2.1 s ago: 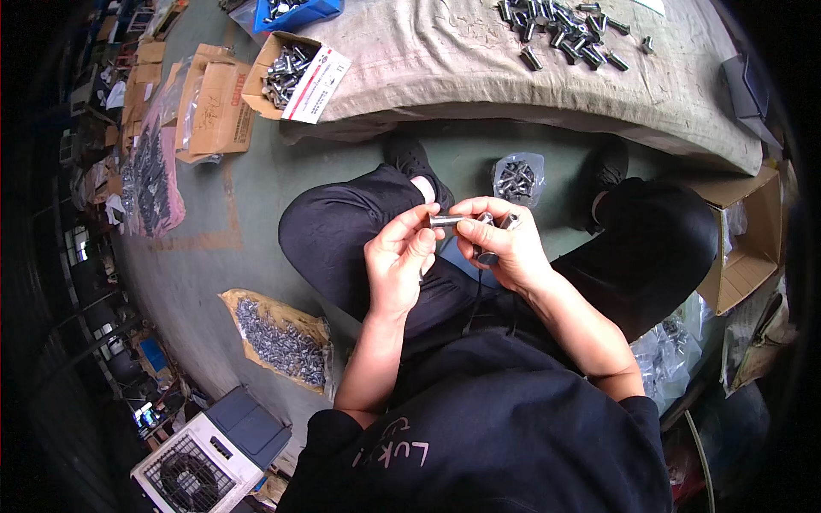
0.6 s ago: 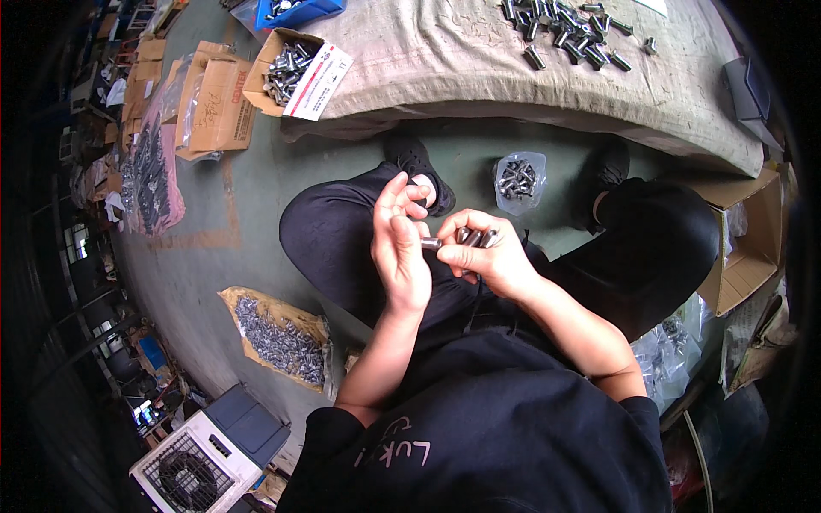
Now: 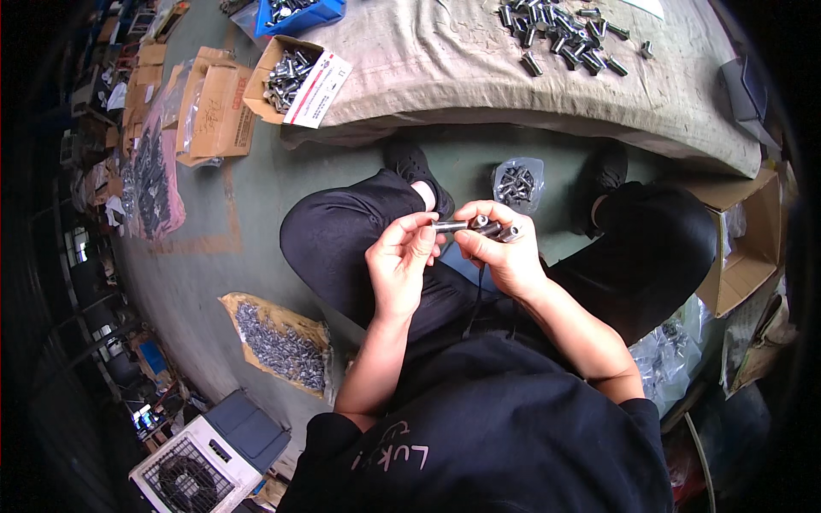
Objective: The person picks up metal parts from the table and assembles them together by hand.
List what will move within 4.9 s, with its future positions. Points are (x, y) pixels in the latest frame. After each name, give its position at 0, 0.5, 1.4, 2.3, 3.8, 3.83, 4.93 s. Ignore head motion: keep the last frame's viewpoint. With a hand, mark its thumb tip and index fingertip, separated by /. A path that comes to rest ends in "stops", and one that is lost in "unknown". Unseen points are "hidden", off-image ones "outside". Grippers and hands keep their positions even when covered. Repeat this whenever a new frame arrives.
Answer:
bunch of steel bolts: (480, 230) (482, 227) (482, 229) (480, 247) (484, 234) (484, 234) (501, 246)
left hand: (427, 226)/(432, 213) (437, 234)/(428, 205) (442, 238)/(432, 209) (437, 231)/(437, 227) (436, 238)/(437, 219) (435, 238)/(436, 220) (476, 230)/(472, 211)
right hand: (459, 236)/(458, 215) (461, 233)/(459, 212) (461, 236)/(460, 216) (455, 250)/(453, 231) (465, 238)/(457, 220) (465, 238)/(457, 221) (494, 225)/(487, 219)

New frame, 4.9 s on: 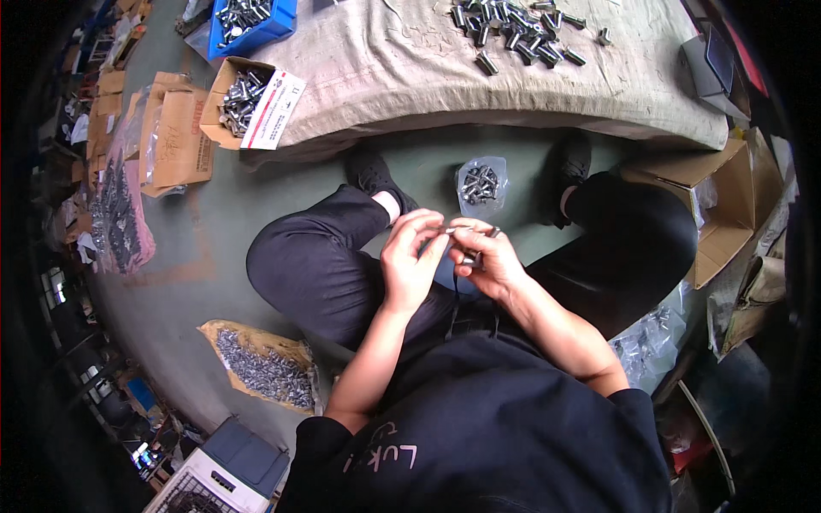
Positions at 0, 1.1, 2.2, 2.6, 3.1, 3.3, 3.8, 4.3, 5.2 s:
bunch of steel bolts: hidden hidden (492, 14) (485, 15) (487, 15) (482, 12) (437, 6) (416, 106) (401, 214)
left hand: (443, 236)/(437, 217) (450, 183)/(443, 169) (529, 38)/(504, 6) (522, 21)/(495, 0) (518, 27)/(499, 8) (501, 22)/(492, 7) outside (399, 78)/(415, 56) (376, 180)/(397, 163)
right hand: (460, 230)/(453, 224) (512, 220)/(504, 202) unknown

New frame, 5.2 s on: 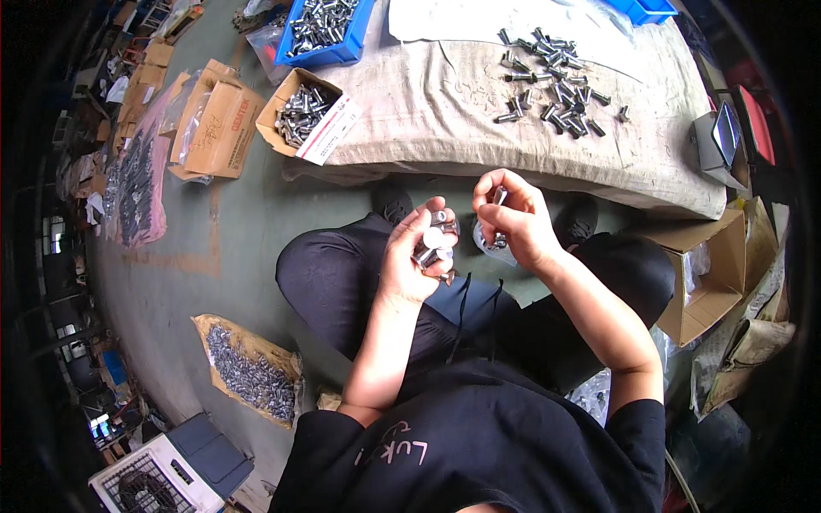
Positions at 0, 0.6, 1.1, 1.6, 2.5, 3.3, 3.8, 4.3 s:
bunch of steel bolts: (434, 245) (440, 253) (443, 268) (447, 274) (417, 264) (433, 271) (418, 269) (438, 254)
left hand: (419, 212)/(438, 202) (431, 221)/(453, 226) (435, 232)/(462, 218) (435, 238)/(463, 207) (410, 234)/(416, 211) (422, 235)/(439, 220) (409, 226)/(421, 209) (411, 231)/(428, 214)
right hand: (480, 208)/(480, 195) (465, 239)/(448, 224) (464, 259)/(449, 243) (509, 183)/(500, 192) (453, 264)/(451, 252) (452, 264)/(453, 252) (462, 258)/(451, 240) (435, 271)/(438, 254)

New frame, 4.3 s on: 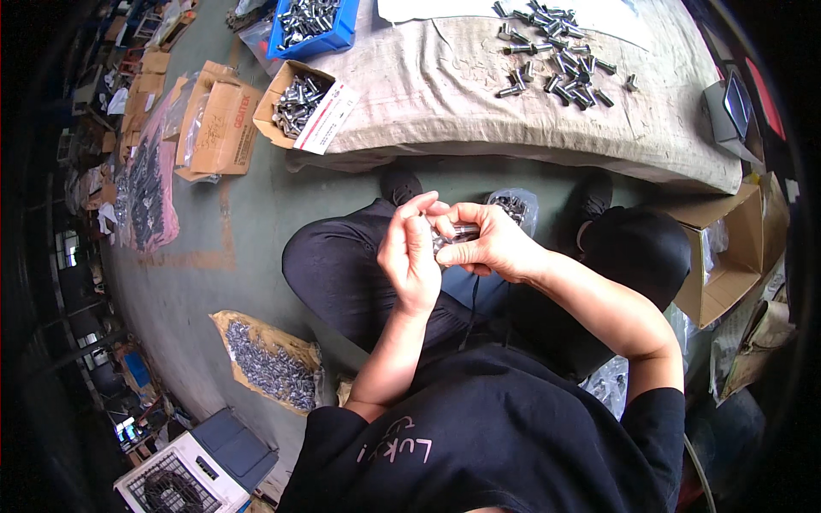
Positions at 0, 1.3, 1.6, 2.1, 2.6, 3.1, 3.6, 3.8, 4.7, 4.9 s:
bunch of steel bolts: (443, 237) (432, 240) (434, 235) (441, 231) (461, 226) (459, 233) (473, 225) (481, 222) (463, 232) (463, 233)
left hand: (412, 215)/(429, 196) (387, 203)/(396, 192) (409, 214)/(398, 190) (419, 219)/(414, 196) (427, 242)/(430, 212) (430, 241)/(407, 200) (417, 222)/(421, 198) (401, 216)/(412, 197) (391, 209)/(412, 154) (409, 193)/(454, 172)
right hand: (440, 256)/(445, 237) (442, 262)/(441, 249) (446, 264)/(444, 255) (452, 245)/(436, 219) (463, 226)/(457, 214) (446, 249)/(441, 226) (461, 218)/(455, 215) (475, 210)/(462, 210) (439, 252)/(441, 232) (446, 246)/(452, 221)

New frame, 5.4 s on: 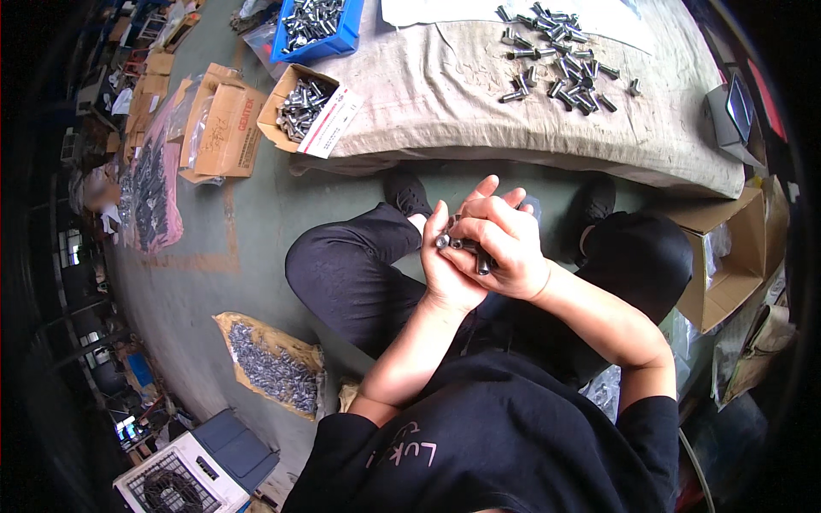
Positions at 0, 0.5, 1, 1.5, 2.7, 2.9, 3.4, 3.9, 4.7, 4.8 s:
bunch of steel bolts: (464, 249) (450, 237) (453, 249) (441, 260) (421, 239) (410, 232) (407, 230) (420, 247) (437, 254) (437, 255)
left hand: (445, 200)/(495, 176) (448, 208)/(470, 201) (440, 212)/(457, 221) (436, 229)/(446, 213) (438, 233)/(434, 207) (424, 223)/(421, 203) (425, 225)/(421, 204) (411, 214)/(429, 205) (431, 221)/(438, 208) (431, 221)/(438, 208)
right hand: (445, 254)/(456, 232) (447, 240)/(452, 223) (481, 196)/(472, 189) (473, 216)/(471, 198) (461, 209)/(454, 198) (446, 195)/(440, 182) (451, 168)/(440, 203) (454, 206)/(445, 201) (477, 205)/(458, 220) (477, 205)/(459, 222)

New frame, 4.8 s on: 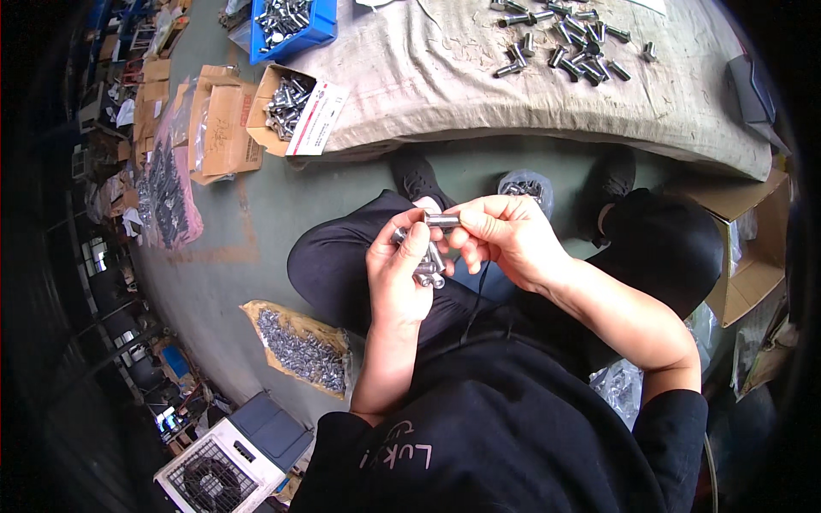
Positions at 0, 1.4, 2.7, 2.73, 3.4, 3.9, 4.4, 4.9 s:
bunch of steel bolts: (426, 262) (435, 254) (425, 266) (426, 266) (424, 265) (424, 264) (426, 265) (424, 242)
left hand: (416, 227)/(425, 210) (397, 216)/(443, 215) (435, 245)/(433, 216) (433, 244)/(432, 216) (424, 240)/(412, 232) (427, 238)/(420, 214) (425, 237)/(423, 211) (404, 214)/(403, 203)
right hand: (466, 205)/(448, 224) (454, 241)/(459, 237) (462, 227)/(452, 209) (463, 226)/(453, 208) (453, 226)/(447, 233) (456, 235)/(454, 218) (470, 208)/(463, 212) (442, 258)/(448, 248)

